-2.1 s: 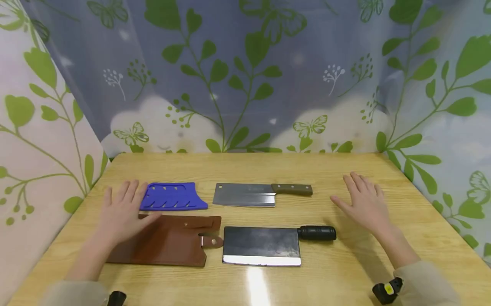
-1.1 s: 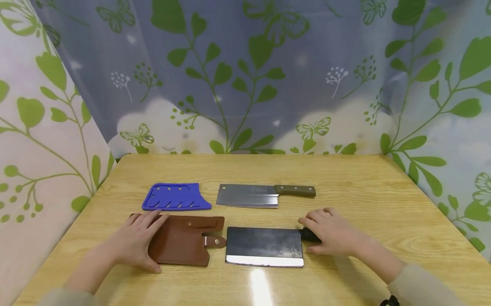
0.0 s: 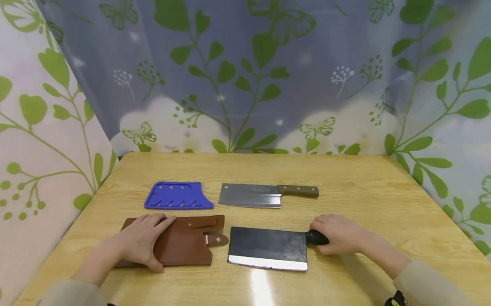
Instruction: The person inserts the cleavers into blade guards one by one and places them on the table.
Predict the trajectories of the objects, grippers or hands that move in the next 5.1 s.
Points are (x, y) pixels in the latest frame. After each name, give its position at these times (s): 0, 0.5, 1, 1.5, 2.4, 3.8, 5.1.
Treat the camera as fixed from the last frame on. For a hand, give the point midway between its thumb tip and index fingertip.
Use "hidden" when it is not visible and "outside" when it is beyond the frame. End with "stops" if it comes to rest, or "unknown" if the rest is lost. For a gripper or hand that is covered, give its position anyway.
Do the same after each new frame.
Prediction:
black-handled cleaver with dark blade: (282, 245) (285, 241) (283, 229) (275, 231) (265, 229) (250, 229) (246, 228)
brown leather sheath: (169, 240) (169, 239) (177, 234) (189, 233) (207, 231) (222, 232) (221, 233)
left hand: (175, 237) (176, 234) (183, 230) (195, 229) (212, 228) (225, 229) (225, 229)
right hand: (310, 234) (315, 230) (317, 221) (310, 220) (297, 217) (283, 216) (282, 213)

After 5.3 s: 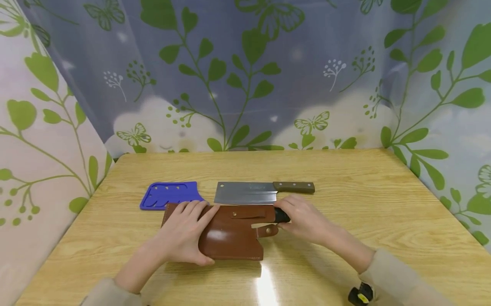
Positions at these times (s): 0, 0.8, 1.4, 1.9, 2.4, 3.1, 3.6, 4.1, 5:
black-handled cleaver with dark blade: (241, 227) (227, 236) (221, 236) stops
brown leather sheath: (216, 232) (202, 240) (197, 240) stops
wooden-handled silver cleaver: (259, 192) (259, 192) (259, 192) (259, 192) (259, 192) (259, 193) (262, 196) (262, 193) (271, 192)
left hand: (219, 228) (208, 237) (203, 236) (190, 208) (177, 191) (186, 193) (187, 192) (187, 190) (185, 183)
right hand: (275, 211) (262, 224) (255, 223) (277, 201) (299, 182) (290, 186) (292, 192) (292, 188) (304, 184)

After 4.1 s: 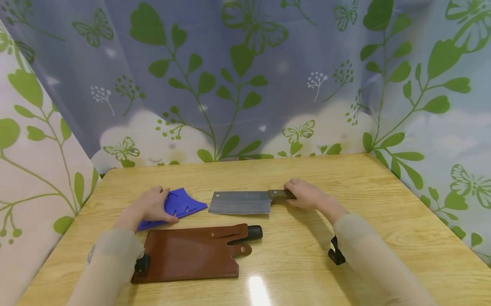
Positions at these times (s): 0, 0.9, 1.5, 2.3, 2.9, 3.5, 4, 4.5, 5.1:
wooden-handled silver cleaver: (254, 201) (263, 199) (271, 193) (277, 190) (274, 188) (274, 187) (274, 187) (274, 191) (271, 193)
blue plastic blade guard: (167, 209) (165, 199) (174, 203) (192, 210) (195, 211) stops
left hand: (178, 201) (177, 194) (185, 200) (202, 205) (205, 206) stops
right hand: (284, 194) (294, 190) (303, 188) (311, 185) (308, 186) (309, 185) (308, 185) (306, 186) (301, 188)

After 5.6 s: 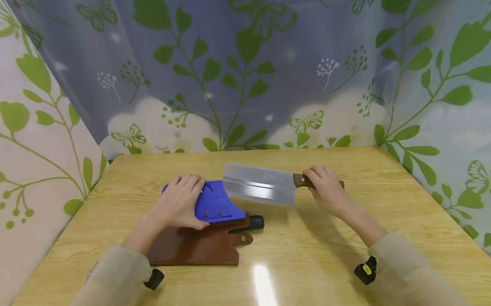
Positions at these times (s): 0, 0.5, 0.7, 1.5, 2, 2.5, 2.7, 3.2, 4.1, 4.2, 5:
wooden-handled silver cleaver: (275, 184) (274, 191) (275, 189) (274, 194) (273, 194) (271, 198) (269, 200) (264, 200) (254, 199) (253, 200) (248, 199)
blue plastic blade guard: (199, 202) (197, 197) (197, 196) (196, 198) (194, 200) (200, 206) (202, 205) (206, 204) (219, 204) (220, 205) (225, 203)
left hand: (210, 199) (207, 195) (207, 193) (207, 196) (205, 196) (209, 203) (211, 202) (215, 202) (228, 201) (229, 201) (234, 200)
right hand: (302, 178) (300, 181) (301, 179) (299, 180) (305, 180) (301, 184) (299, 186) (293, 187) (283, 187) (282, 187) (279, 186)

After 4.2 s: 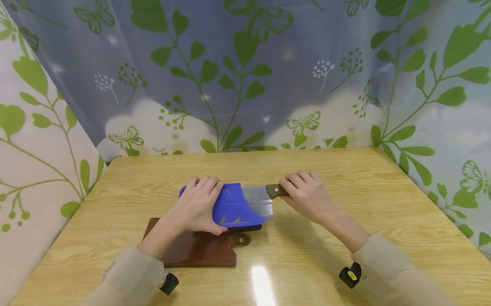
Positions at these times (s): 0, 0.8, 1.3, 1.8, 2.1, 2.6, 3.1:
wooden-handled silver cleaver: (250, 201) (245, 200) (242, 198) (224, 187) (220, 186) (218, 191) (216, 197)
blue plastic blade guard: (217, 206) (222, 204) (222, 202) (200, 191) (199, 189) (199, 193) (199, 199)
left hand: (226, 202) (231, 201) (230, 199) (210, 188) (207, 185) (207, 190) (206, 194)
right hand: (279, 188) (276, 186) (273, 185) (261, 175) (255, 175) (251, 181) (248, 187)

